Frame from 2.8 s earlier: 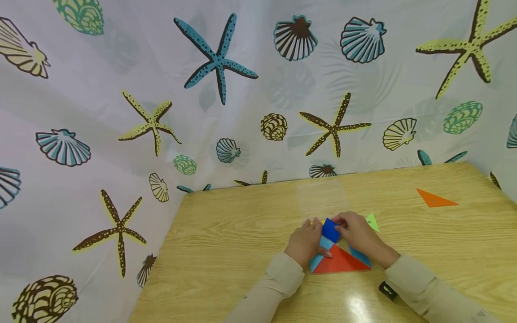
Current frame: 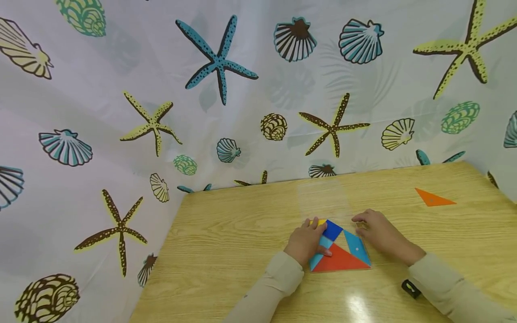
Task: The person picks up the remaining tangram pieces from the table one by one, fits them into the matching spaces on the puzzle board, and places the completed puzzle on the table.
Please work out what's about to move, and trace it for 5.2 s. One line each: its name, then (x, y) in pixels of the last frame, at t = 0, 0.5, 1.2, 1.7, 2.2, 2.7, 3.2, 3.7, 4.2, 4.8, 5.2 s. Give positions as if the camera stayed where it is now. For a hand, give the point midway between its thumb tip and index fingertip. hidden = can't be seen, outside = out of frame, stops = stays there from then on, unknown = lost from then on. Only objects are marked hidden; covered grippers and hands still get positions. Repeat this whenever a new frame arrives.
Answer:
small light green triangle tangram piece: hidden (369, 221) (372, 222) (375, 226) (371, 233) (371, 237) (377, 246) (374, 239) (348, 242) (341, 239) (342, 240)
right hand: (350, 222) (363, 217) (363, 221) (367, 224) (366, 231) (369, 230) (373, 238) (365, 237) (347, 242) (342, 246) (341, 246)

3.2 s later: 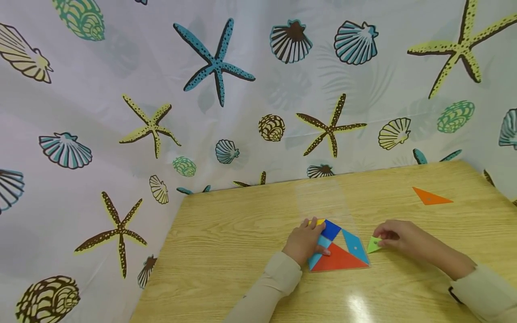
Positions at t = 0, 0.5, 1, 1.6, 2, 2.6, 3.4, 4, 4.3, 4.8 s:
small light green triangle tangram piece: (374, 244) (372, 237) (346, 241) (339, 238) stops
right hand: (371, 236) (362, 236) (345, 241) (340, 246) stops

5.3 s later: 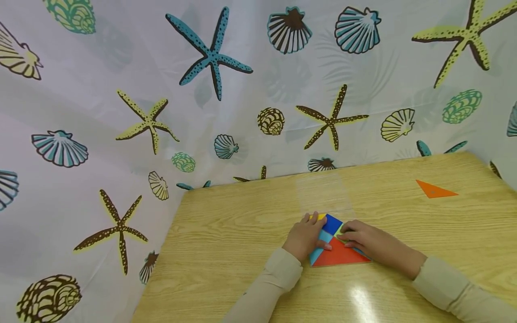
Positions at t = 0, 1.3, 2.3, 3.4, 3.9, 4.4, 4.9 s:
orange triangle tangram piece: (435, 190) (435, 190) (435, 190) (427, 189) (425, 198) (420, 198) (418, 206)
right hand: (339, 238) (339, 230) (397, 194) (420, 195) (419, 204) (415, 203) (408, 206)

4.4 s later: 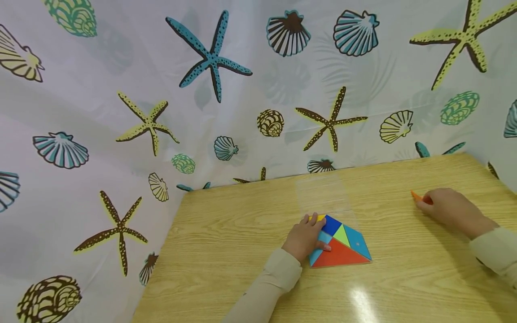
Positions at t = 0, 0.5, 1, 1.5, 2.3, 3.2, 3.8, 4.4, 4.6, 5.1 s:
orange triangle tangram piece: (418, 198) (417, 206) (418, 212) (401, 211) (375, 209) (349, 214) (347, 221) stops

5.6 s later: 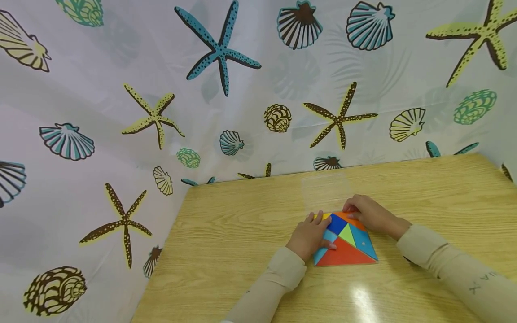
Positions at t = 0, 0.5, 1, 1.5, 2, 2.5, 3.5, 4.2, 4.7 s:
right hand: (344, 212) (340, 213) (341, 215) (346, 222) (352, 230) (352, 230) (347, 240) (348, 251) (345, 250)

